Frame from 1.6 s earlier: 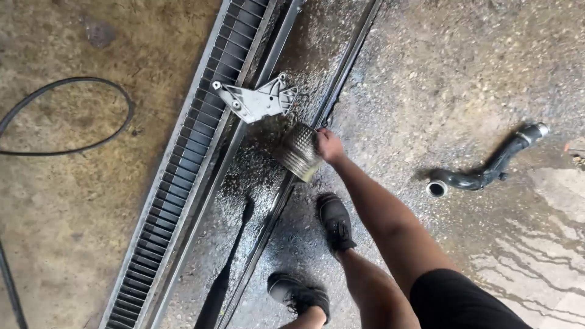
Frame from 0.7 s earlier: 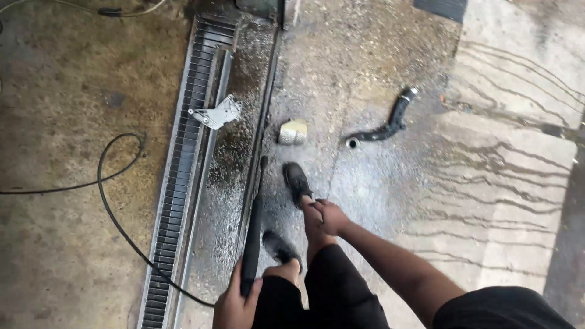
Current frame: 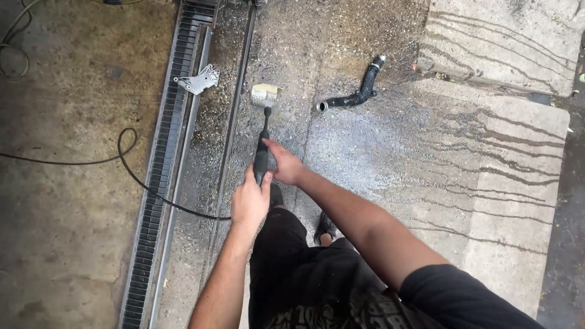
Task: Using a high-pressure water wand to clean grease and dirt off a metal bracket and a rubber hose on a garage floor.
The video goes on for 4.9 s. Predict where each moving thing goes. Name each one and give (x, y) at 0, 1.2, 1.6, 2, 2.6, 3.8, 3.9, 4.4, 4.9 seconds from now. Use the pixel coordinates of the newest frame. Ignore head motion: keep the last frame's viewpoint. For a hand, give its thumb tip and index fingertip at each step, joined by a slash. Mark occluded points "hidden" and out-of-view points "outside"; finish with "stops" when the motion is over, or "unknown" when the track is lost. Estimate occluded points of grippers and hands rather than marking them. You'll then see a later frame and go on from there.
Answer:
black pressure washer wand: (262, 154) (268, 113) (271, 101) (267, 111) (268, 142) (329, 76) (337, 68) (325, 56) (328, 57)
left hand: (267, 174)/(254, 169) (284, 122)/(268, 120) (290, 106)/(272, 108) (283, 117)/(264, 119) (278, 161)/(262, 154) (352, 79)/(331, 79) (359, 68)/(338, 70) (352, 60)/(330, 64) (357, 53)/(333, 58)
right hand: (269, 174)/(264, 143) (263, 131)/(260, 113) (270, 121)/(261, 105) (271, 128)/(258, 115) (270, 152)/(261, 139) (325, 97)/(318, 83) (329, 88)/(322, 77) (322, 79)/(312, 66) (325, 82)/(312, 67)

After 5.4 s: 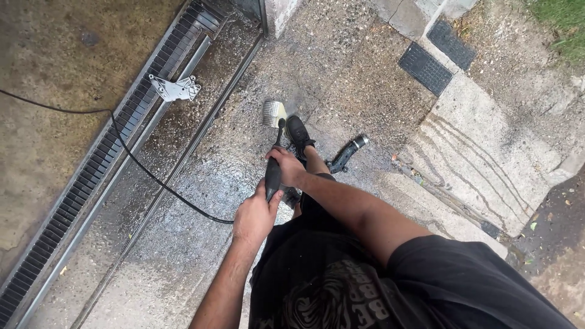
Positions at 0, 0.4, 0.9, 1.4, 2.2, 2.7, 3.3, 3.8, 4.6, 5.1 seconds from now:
black pressure washer wand: (273, 166) (271, 166) (262, 169) (259, 178) (261, 177) (274, 156) (286, 173) (308, 151) (292, 185) (290, 182)
left hand: (282, 193)/(264, 182) (281, 190)/(263, 181) (274, 198)/(255, 189) (268, 210)/(251, 196) (274, 207)/(256, 194) (286, 180)/(269, 168) (292, 199)/(278, 183) (317, 173)/(302, 157) (299, 214)/(285, 194) (296, 211)/(282, 192)
right hand: (271, 173)/(266, 158) (269, 175)/(263, 158) (262, 177)/(254, 162) (259, 187)/(252, 171) (264, 188)/(253, 172) (275, 170)/(267, 154) (281, 183)/(277, 166) (301, 161)/(299, 147) (290, 189)/(283, 174) (286, 190)/(281, 172)

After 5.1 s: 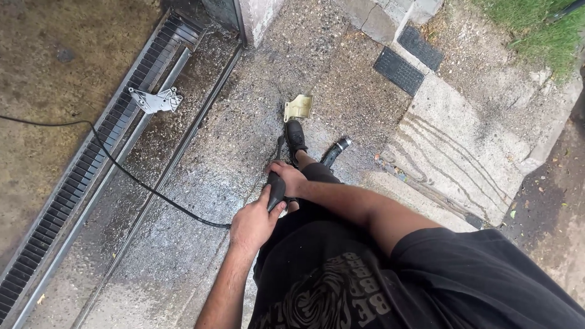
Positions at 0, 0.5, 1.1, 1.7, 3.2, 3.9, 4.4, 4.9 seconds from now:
black pressure washer wand: (276, 179) (280, 165) (288, 150) (311, 133) (301, 124) (306, 109) (328, 62) (333, 51)
left hand: (283, 203)/(269, 187) (290, 185)/(274, 170) (298, 166)/(282, 152) (320, 144)/(305, 135) (309, 140)/(296, 126) (316, 117)/(301, 108) (331, 71)/(316, 72) (347, 45)/(330, 48)
right hand: (273, 189)/(267, 172) (277, 178)/(271, 162) (282, 160)/(281, 146) (302, 140)/(302, 126) (290, 131)/(295, 116) (297, 129)/(308, 102) (318, 98)/(330, 88) (321, 73)/(326, 62)

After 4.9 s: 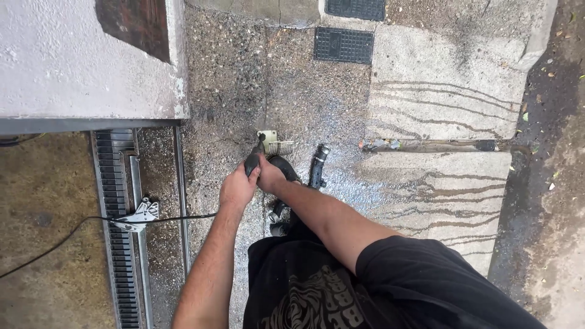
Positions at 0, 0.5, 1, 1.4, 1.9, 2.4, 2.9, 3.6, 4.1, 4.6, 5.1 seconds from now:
black pressure washer wand: (253, 158) (257, 146) (257, 154) (251, 176) (257, 229) (261, 243) (259, 242) (257, 243) (250, 273) (256, 281) (255, 281)
left hand: (260, 169)/(248, 167) (264, 156)/(250, 156) (263, 163)/(250, 161) (256, 189)/(245, 183) (262, 253)/(249, 240) (267, 272)/(254, 257) (267, 271)/(253, 256) (266, 271)/(253, 257) (263, 314)/(249, 295) stops
right hand: (255, 176)/(255, 156) (259, 164)/(258, 149) (260, 168)/(257, 153) (254, 189)/(252, 168) (259, 233)/(255, 211) (264, 244)/(257, 223) (260, 243)/(255, 222) (260, 245)/(253, 225) (254, 268)/(246, 247) (258, 277)/(251, 255) (257, 278)/(250, 256)

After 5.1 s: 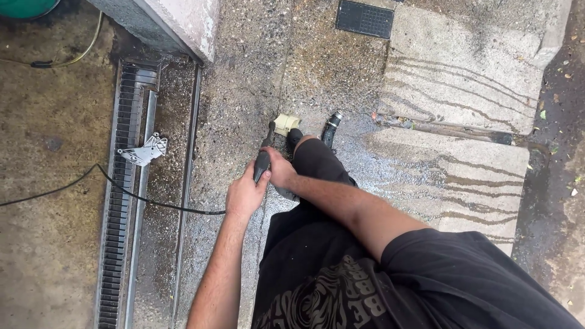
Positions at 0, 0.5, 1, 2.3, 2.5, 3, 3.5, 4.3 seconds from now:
black pressure washer wand: (263, 159) (268, 173) (266, 186) (264, 202) (262, 203) (269, 202) (241, 206) (140, 182)
left hand: (271, 172)/(258, 164) (274, 182)/(261, 177) (274, 203)/(260, 197) (269, 233)/(255, 222) (267, 234)/(253, 223) (272, 232)/(258, 221) (247, 239)/(232, 227) (134, 193)/(126, 195)
right hand: (265, 171)/(260, 149) (270, 186)/(264, 165) (269, 199)/(262, 177) (270, 205)/(263, 192) (269, 205)/(261, 192) (277, 203)/(268, 190) (252, 208)/(239, 194) (162, 186)/(144, 182)

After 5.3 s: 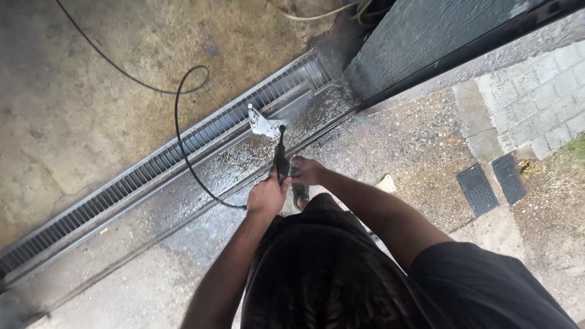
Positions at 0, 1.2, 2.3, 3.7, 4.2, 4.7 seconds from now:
black pressure washer wand: (281, 159) (231, 143) (199, 169) (181, 169) (181, 165) (194, 159)
left hand: (289, 178)/(274, 170) (220, 162)/(218, 149) (186, 192)/(186, 173) (164, 192)/(162, 173) (163, 188)/(160, 171) (178, 176)/(176, 162)
right hand: (287, 180)/(294, 161) (220, 147)/(237, 131) (193, 176)/(206, 157) (183, 175)/(189, 153) (185, 171)/(188, 149) (193, 177)/(209, 149)

